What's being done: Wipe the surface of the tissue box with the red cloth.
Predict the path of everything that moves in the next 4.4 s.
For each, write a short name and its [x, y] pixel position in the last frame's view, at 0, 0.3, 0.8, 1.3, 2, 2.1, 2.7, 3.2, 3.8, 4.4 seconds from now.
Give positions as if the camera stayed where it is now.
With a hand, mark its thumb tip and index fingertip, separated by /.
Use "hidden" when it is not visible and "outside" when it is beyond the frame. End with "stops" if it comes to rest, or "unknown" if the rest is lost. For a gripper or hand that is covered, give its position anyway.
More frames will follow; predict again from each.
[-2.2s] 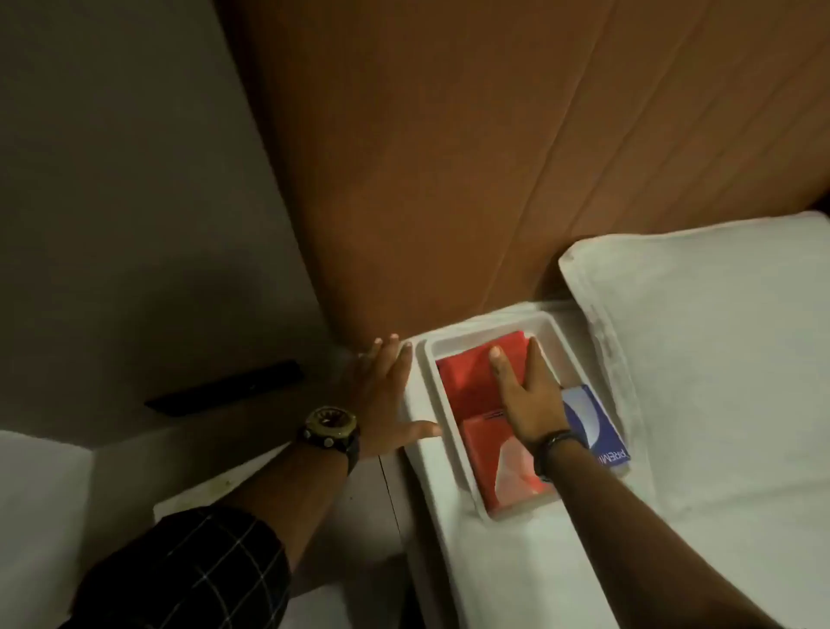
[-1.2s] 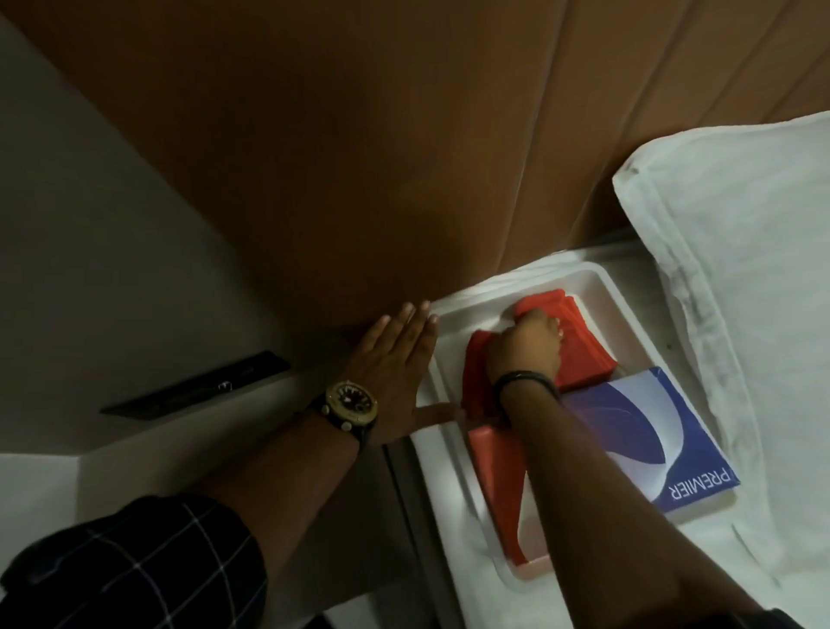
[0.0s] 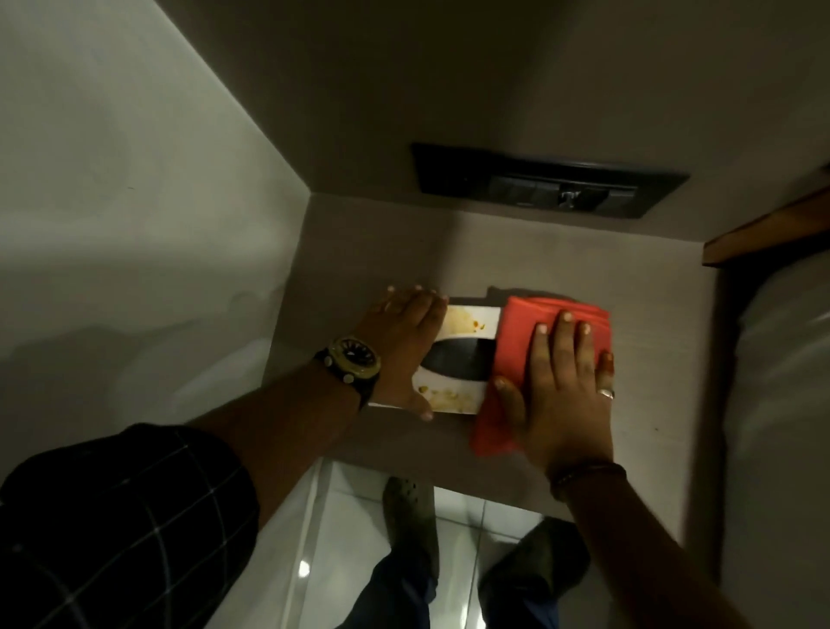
red cloth: [542, 363] [535, 360] [515, 363] [550, 359] [536, 365] [542, 360] [492, 357] [551, 354] [502, 364] [550, 359]
right hand: [501, 375]/[540, 324] [497, 354]/[542, 321] [477, 380]/[496, 325] [505, 343]/[551, 300] [490, 359]/[527, 309] [498, 342]/[545, 300] [449, 387]/[460, 326] [516, 335]/[562, 300] [479, 396]/[475, 343] [512, 351]/[568, 320]

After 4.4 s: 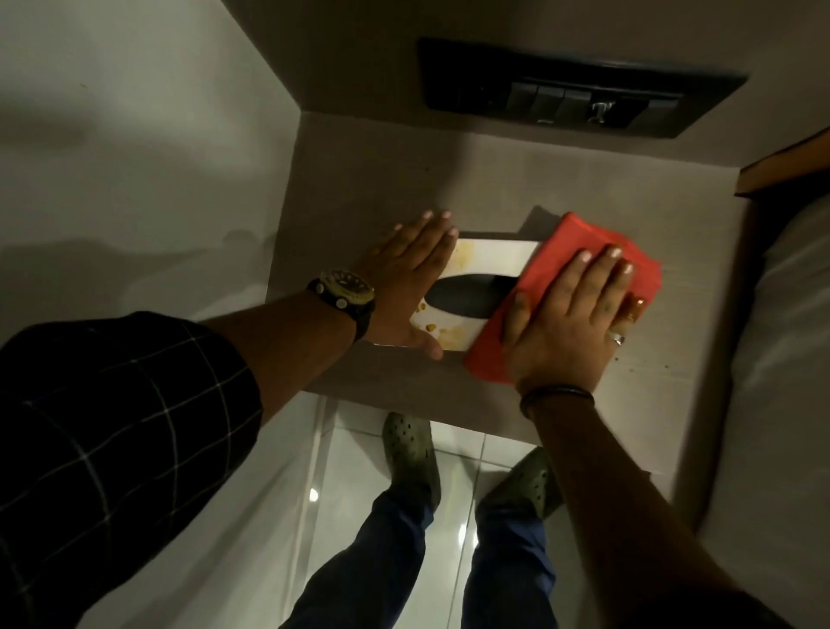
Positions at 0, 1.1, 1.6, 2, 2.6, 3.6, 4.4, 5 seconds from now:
red cloth: [565, 298] [513, 299] [563, 299] [509, 300] [507, 293] [466, 287] [458, 295] [405, 280]
left hand: [443, 351]/[452, 224] [445, 353]/[454, 227] [443, 354]/[452, 224] [441, 352]/[448, 221] [546, 326]/[554, 260] [508, 347]/[501, 254] [508, 336]/[486, 276] [438, 312]/[412, 248]
right hand: [525, 289]/[588, 256] [461, 308]/[493, 249] [520, 284]/[591, 251] [456, 297]/[501, 244] [604, 255]/[667, 233] [554, 237]/[606, 200] [564, 240]/[611, 204] [557, 238]/[611, 202]

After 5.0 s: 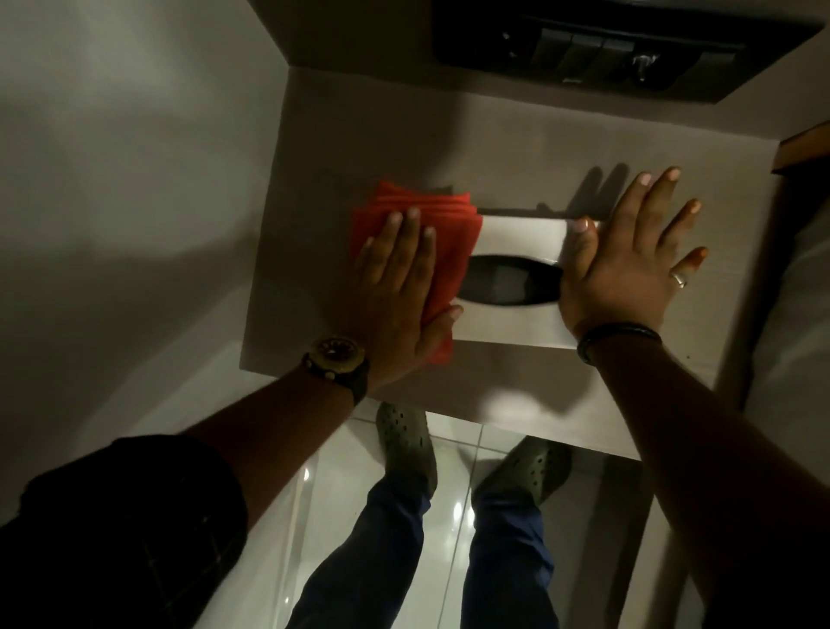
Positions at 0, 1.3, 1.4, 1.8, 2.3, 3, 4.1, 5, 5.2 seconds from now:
red cloth: [415, 266] [447, 264] [463, 268] [481, 264] [419, 265] [497, 285] [586, 293] hidden hidden
white tissue box cover with oval slot: [499, 280] [505, 277] [501, 280] [504, 278] [503, 279] hidden [499, 280] [558, 272] [558, 272]
left hand: [451, 301]/[422, 230] [501, 237]/[431, 200] [532, 261]/[479, 203] [514, 327]/[519, 251] [450, 258]/[392, 213] [486, 338]/[439, 201] [434, 353]/[425, 212] outside unknown
right hand: [586, 219]/[646, 179] [593, 218]/[642, 178] [596, 220]/[643, 181] [608, 219]/[646, 182] [590, 216]/[649, 180] [539, 230]/[615, 172] [579, 281]/[624, 234] unknown

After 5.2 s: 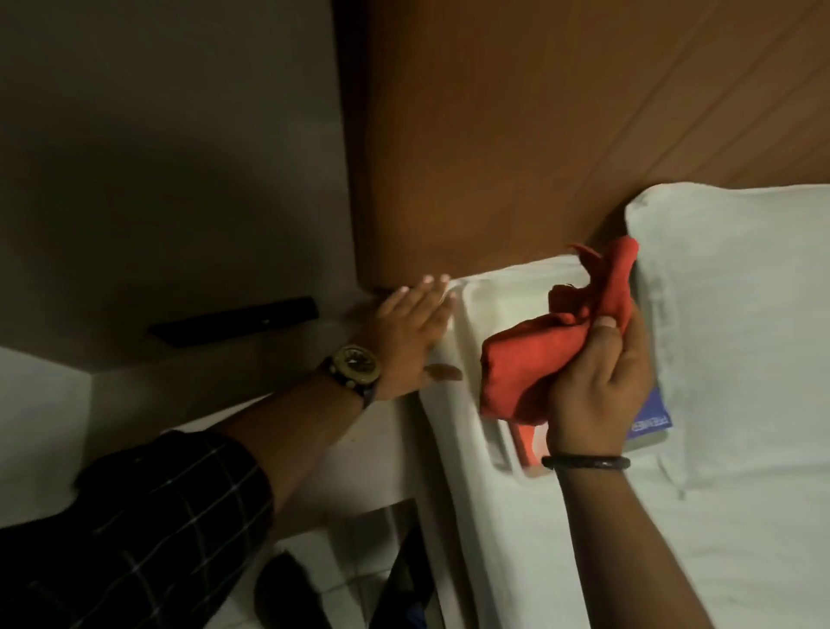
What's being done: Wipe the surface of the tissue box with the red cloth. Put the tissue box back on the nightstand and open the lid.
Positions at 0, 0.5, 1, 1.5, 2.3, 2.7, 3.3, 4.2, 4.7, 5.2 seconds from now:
red cloth: [558, 344] [521, 334] [527, 332] [529, 316] stops
white tissue box cover with oval slot: [220, 418] [220, 418] [220, 418] [250, 432] [246, 437] [249, 437] [249, 424] [249, 421] [256, 509] [261, 482]
left hand: [464, 372]/[450, 290] [485, 373]/[476, 294] [479, 367]/[461, 295] [203, 457]/[169, 446] [200, 452]/[195, 459] [205, 452]/[188, 456] [202, 434]/[188, 433] [195, 431]/[178, 433] [206, 517]/[184, 520] [213, 486]/[193, 490]
right hand: [615, 322]/[621, 277] [505, 306]/[552, 288] [490, 313]/[540, 292] [332, 401]/[341, 415] [275, 422]/[315, 425] [273, 419]/[315, 412] [279, 412]/[310, 412] [284, 411]/[317, 409] [289, 493]/[323, 487] [292, 466]/[325, 464]

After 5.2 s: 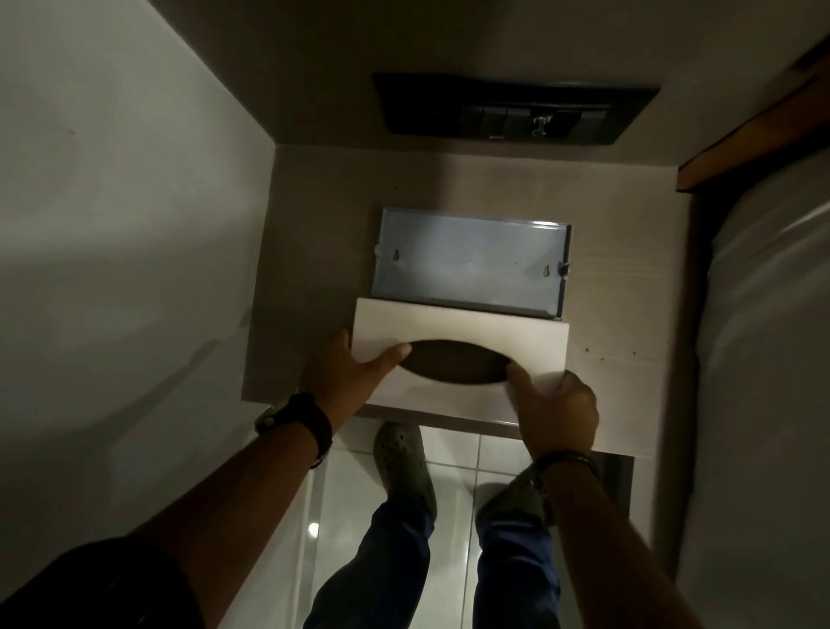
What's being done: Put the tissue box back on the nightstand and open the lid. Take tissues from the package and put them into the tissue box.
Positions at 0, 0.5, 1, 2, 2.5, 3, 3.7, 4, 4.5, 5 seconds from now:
left hand: [403, 345]/[372, 337] [404, 249]/[395, 257] [405, 376]/[378, 342] [665, 454]/[606, 365] outside outside unknown
right hand: [509, 361]/[542, 372] [517, 284]/[537, 273] [496, 377]/[555, 364] outside outside outside unknown

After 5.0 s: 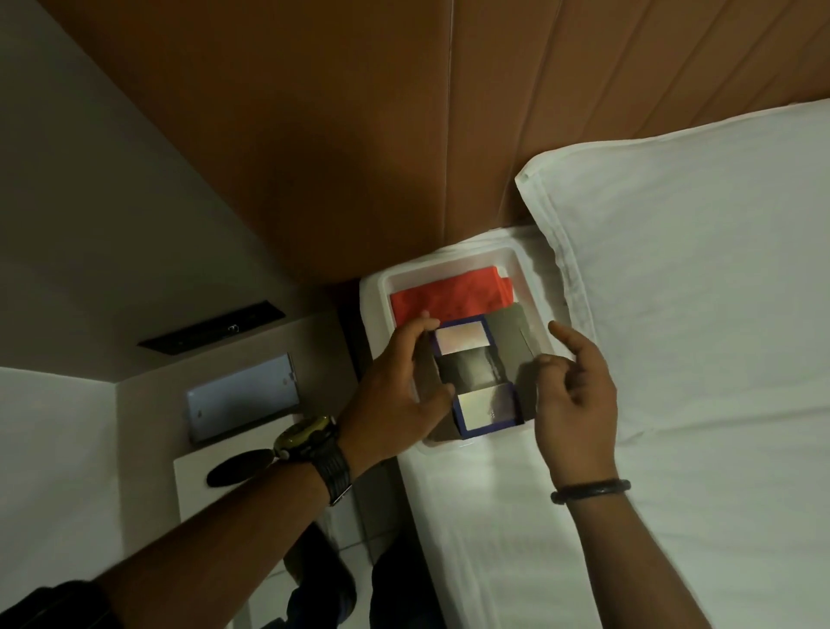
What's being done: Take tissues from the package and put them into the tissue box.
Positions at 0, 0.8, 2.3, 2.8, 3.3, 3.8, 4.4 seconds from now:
blue and red Premier tissue package: [476, 376] [469, 375] [473, 403] [448, 380] [464, 381] [469, 379] [450, 375]
stack of white tissues: hidden [467, 373] [514, 329] [543, 263] [549, 309] [570, 301] [496, 288]
left hand: [454, 383]/[444, 322] [476, 430]/[438, 311] [479, 436]/[448, 313] [459, 465]/[415, 309] [456, 454]/[428, 320] [479, 431]/[454, 320] [480, 433]/[400, 310]
right hand: [550, 360]/[549, 326] [540, 368]/[525, 355] [580, 293]/[569, 298] [617, 282]/[615, 283] [581, 325]/[578, 315] [600, 318]/[598, 320] [531, 310]/[536, 300]

